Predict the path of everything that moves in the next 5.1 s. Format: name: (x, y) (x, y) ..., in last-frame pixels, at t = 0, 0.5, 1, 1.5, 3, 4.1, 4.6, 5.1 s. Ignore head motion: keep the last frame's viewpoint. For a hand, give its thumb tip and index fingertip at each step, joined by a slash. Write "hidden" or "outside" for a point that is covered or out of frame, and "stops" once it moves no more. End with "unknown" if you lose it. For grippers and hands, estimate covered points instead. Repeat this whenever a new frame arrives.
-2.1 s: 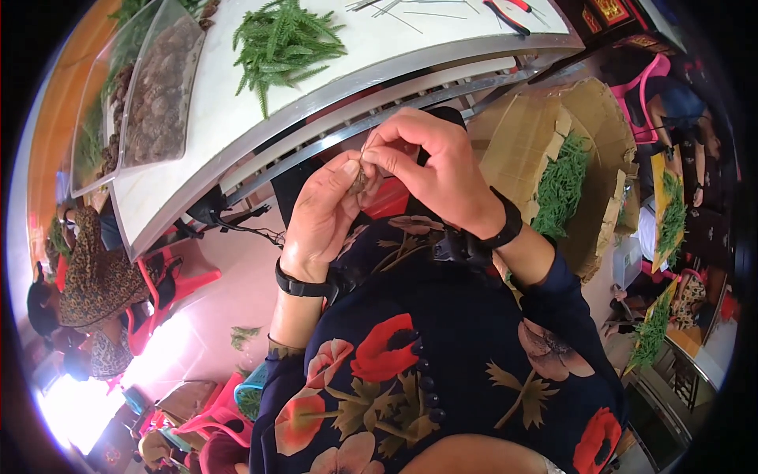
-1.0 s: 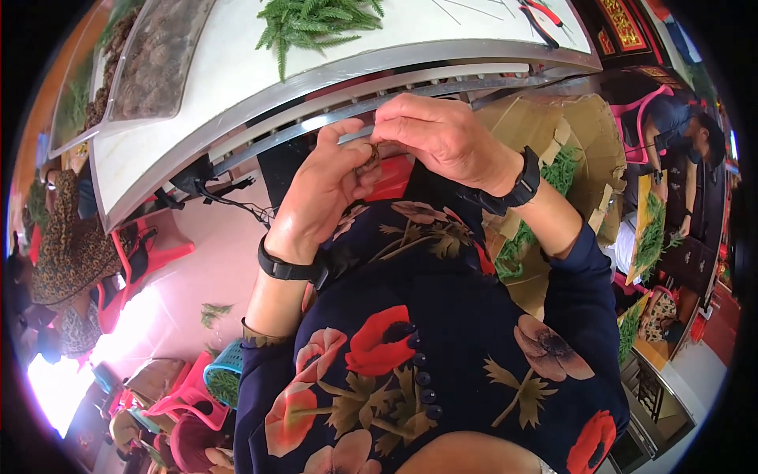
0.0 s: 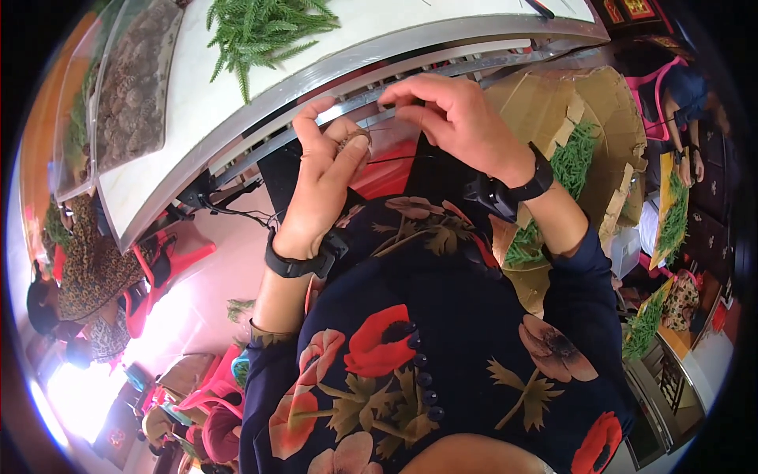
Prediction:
small brown pine cone with wire: (358, 143) (362, 150) (353, 133) (382, 126) (368, 88) (383, 96) (405, 96) (409, 106)
green artificial pine sprig: hidden hidden hidden hidden (320, 45) (343, 73) (335, 112) (358, 84)
left hand: (362, 140)/(339, 105) (364, 150)/(347, 112) (354, 131)/(327, 99) outside (272, 49)/(279, 22) (317, 65)/(330, 55) (294, 67)/(302, 72) (324, 72)/(332, 74)
right hand: (401, 117)/(389, 106) (388, 139)/(375, 127) (376, 125)/(368, 118) (401, 109)/(392, 105) (374, 68)/(368, 65) (394, 61)/(376, 80) (421, 62)/(395, 75) (424, 84)/(419, 85)

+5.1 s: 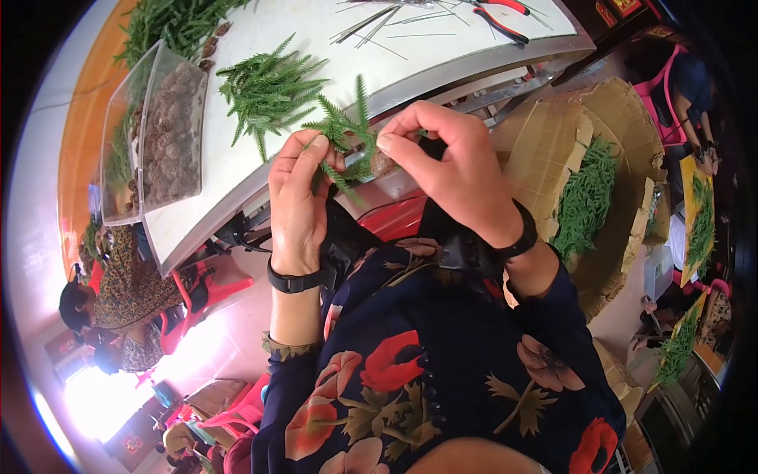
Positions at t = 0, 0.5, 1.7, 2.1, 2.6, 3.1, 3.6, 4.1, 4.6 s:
small brown pine cone with wire: (381, 162) hidden (373, 165) (385, 165) (400, 166) (414, 166) (374, 204) (364, 219) (356, 235)
green artificial pine sprig: (347, 145) (352, 142) (376, 151) (382, 147) (393, 142) (401, 163) (389, 214) (377, 231) (369, 165)
left hand: (318, 138)/(325, 138) (329, 143)/(337, 135) (354, 156)/(364, 153) (379, 165)/(375, 151) (399, 149)/(392, 140) (391, 159)/(396, 154) (374, 175)/(385, 176) (374, 193)/(383, 193) (379, 199)/(380, 186)
right hand: (391, 142)/(389, 143) (383, 138)/(390, 137) (392, 168)/(391, 155) (400, 170)/(400, 160) (407, 164)/(424, 159) (413, 134)/(409, 128) (392, 162)/(383, 155) (394, 186)/(381, 182) (396, 186)/(402, 179)

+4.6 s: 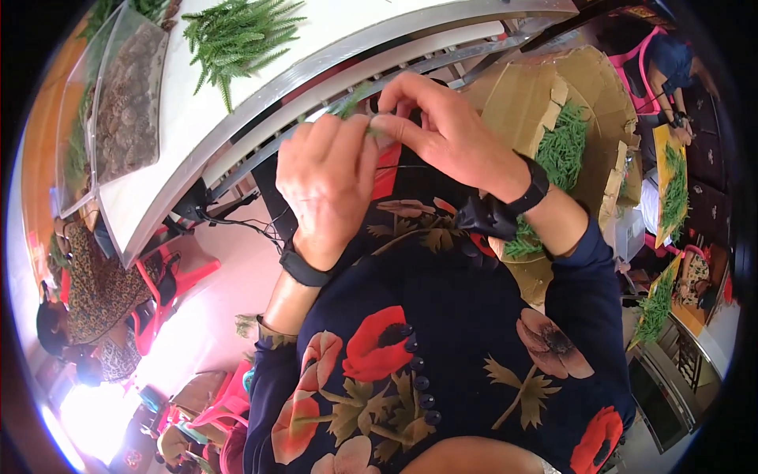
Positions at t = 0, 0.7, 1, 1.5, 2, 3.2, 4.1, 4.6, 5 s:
small brown pine cone with wire: (341, 181) (330, 207) hidden hidden hidden (308, 170) (330, 161) (321, 172) (325, 161)
green artificial pine sprig: (353, 104) (340, 212) (336, 247) (350, 256) (366, 186) (323, 184) (339, 174) (336, 185) (358, 137)
left hand: (364, 142)/(367, 126) (323, 181)/(327, 182) (327, 206)/(331, 210) (351, 210)/(360, 212) (363, 163)/(358, 167) (322, 130)/(331, 134) (336, 124)/(343, 128) (330, 136)/(339, 138) (343, 137)/(341, 132)
right hand: (384, 126)/(390, 119) (348, 170)/(338, 158) (341, 207)/(330, 202) (360, 226)/(359, 218) (381, 163)/(375, 141) (350, 118)/(333, 113) (357, 117)/(354, 106) (363, 117)/(350, 114) (369, 126)/(380, 121)

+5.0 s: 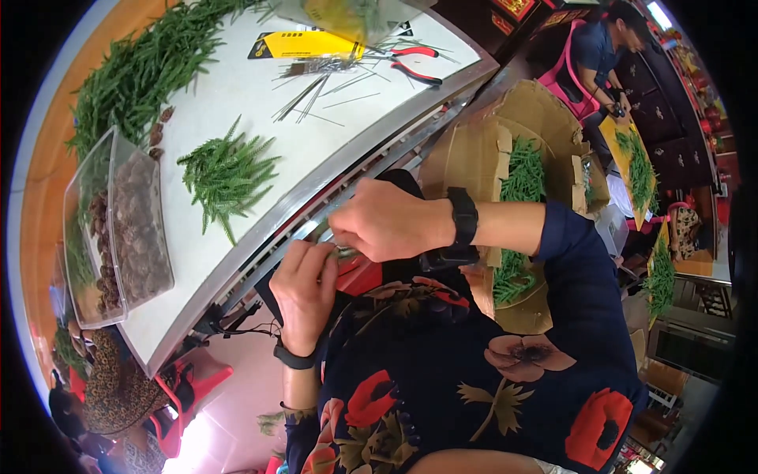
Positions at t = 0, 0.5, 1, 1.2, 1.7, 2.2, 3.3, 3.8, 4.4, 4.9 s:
small brown pine cone with wire: (321, 278) (322, 267) (313, 272) (317, 274) (317, 262) (325, 258) stops
green artificial pine sprig: (341, 251) (333, 263) (326, 278) (329, 283) (329, 269) (333, 282) (325, 256) (325, 258) (332, 260) (332, 264)
red and black needle-nose pliers: (405, 59) (403, 56) (398, 53) (397, 55) (389, 69) (351, 213) (355, 219) stops
left hand: (329, 254)/(327, 250) (315, 245)/(314, 243) (301, 244)/(303, 241) (301, 248)/(303, 245) (299, 237)/(302, 232) (312, 249)/(313, 237) (305, 236)/(304, 227) (303, 239)/(302, 230) (309, 235)/(310, 229) (310, 237)/(309, 230)
right hand: (348, 241)/(355, 234) (415, 71)/(410, 39) (419, 71)/(405, 46) (417, 75)/(401, 47) (405, 82)/(393, 62) (371, 215)/(340, 203) (372, 231)/(373, 215) (366, 237)/(370, 220) (372, 236)/(372, 217) (374, 236)/(373, 215)

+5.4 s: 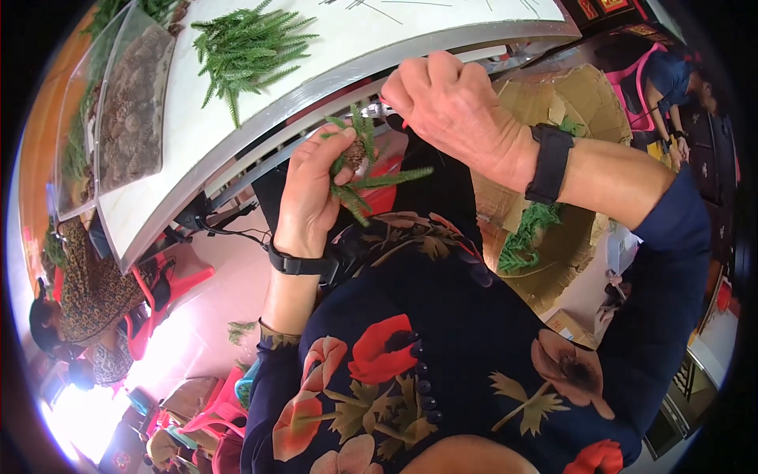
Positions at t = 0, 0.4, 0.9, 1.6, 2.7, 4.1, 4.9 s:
small brown pine cone with wire: (353, 153) (338, 148) (339, 153) (342, 158) (338, 169) (384, 76) hidden
green artificial pine sprig: (360, 179) (342, 163) (344, 167) (347, 175) (348, 186) (370, 103) hidden
red and black needle-nose pliers: (388, 110) (380, 118) (387, 134) (388, 138) (391, 147) (460, 84) outside
left hand: (347, 132)/(352, 132) (331, 130)/(326, 121) (329, 136)/(323, 129) (334, 138)/(330, 139) (330, 149)/(315, 123) (308, 203)/(246, 142) (230, 406)/(191, 344)
right hand: (424, 92)/(426, 85) (409, 137)/(413, 114) (394, 162)/(389, 147) (394, 169)/(389, 156) (392, 172)/(392, 159) (457, 105)/(456, 94) outside

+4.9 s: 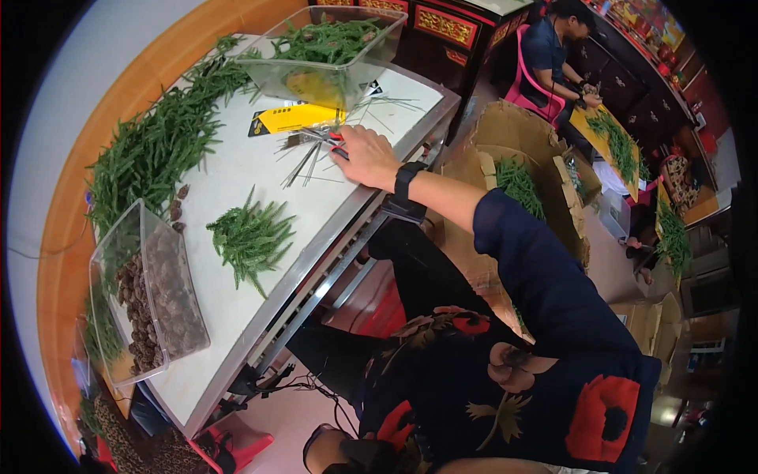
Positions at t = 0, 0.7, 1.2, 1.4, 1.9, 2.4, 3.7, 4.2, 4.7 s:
red and black needle-nose pliers: (330, 141) (358, 119) (367, 117) (367, 116) (397, 95) (373, 147) stops
left hand: outside/(286, 438) (344, 411)/(342, 365) (360, 406)/(365, 377) (374, 404)/(380, 380) (356, 454)/(356, 441) (347, 355)/(342, 350) (313, 346)/(298, 344) (328, 347)/(304, 342) (189, 238)/(183, 233)
right hand: (337, 156)/(346, 137) (354, 132)/(375, 110) (364, 125)/(381, 107) (354, 125)/(372, 109) (391, 101)/(409, 82) (387, 249)/(374, 243) (372, 274)/(353, 245) (440, 205)/(444, 207) (444, 231)/(448, 230)

